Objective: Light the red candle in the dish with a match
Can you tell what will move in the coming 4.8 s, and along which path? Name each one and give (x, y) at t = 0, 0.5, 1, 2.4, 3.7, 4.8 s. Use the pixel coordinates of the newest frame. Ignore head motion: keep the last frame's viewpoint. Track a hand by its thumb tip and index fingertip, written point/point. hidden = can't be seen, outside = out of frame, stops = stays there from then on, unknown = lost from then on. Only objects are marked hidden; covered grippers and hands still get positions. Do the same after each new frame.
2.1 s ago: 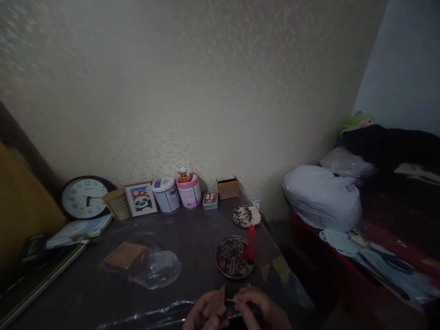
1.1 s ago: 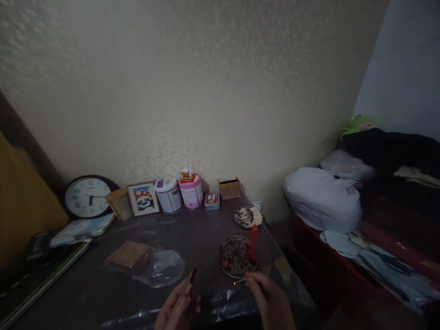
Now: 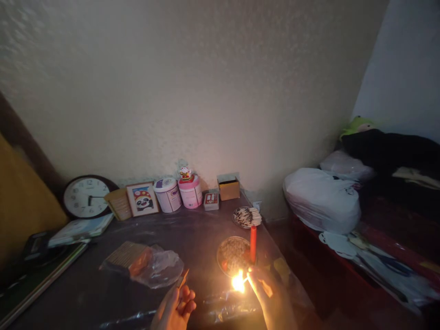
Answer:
small brown matchbox: (184, 280) (182, 278) (181, 278) (180, 278) (170, 278) (170, 278)
wooden matchstick: (244, 280) (243, 278) (243, 278) (244, 271) (231, 258) (228, 258)
left hand: (178, 282)/(183, 278) (182, 282)/(181, 276) (182, 285)/(182, 277) (183, 286)/(183, 280) (168, 283)/(171, 281) (167, 285)/(172, 280)
right hand: (252, 275)/(249, 275) (252, 273)/(249, 282) (251, 273)/(247, 277) (253, 271)/(249, 275) (237, 257)/(235, 260) (234, 257)/(231, 261)

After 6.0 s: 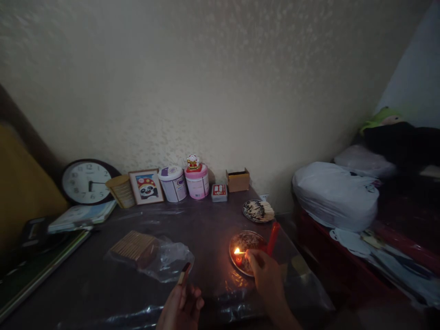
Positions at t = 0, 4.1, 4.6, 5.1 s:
wooden matchstick: (242, 253) (285, 222) (292, 242) (341, 256)
right hand: (251, 251)/(246, 258) (295, 225)/(288, 229) (307, 245)/(302, 253) (315, 261)/(316, 275)

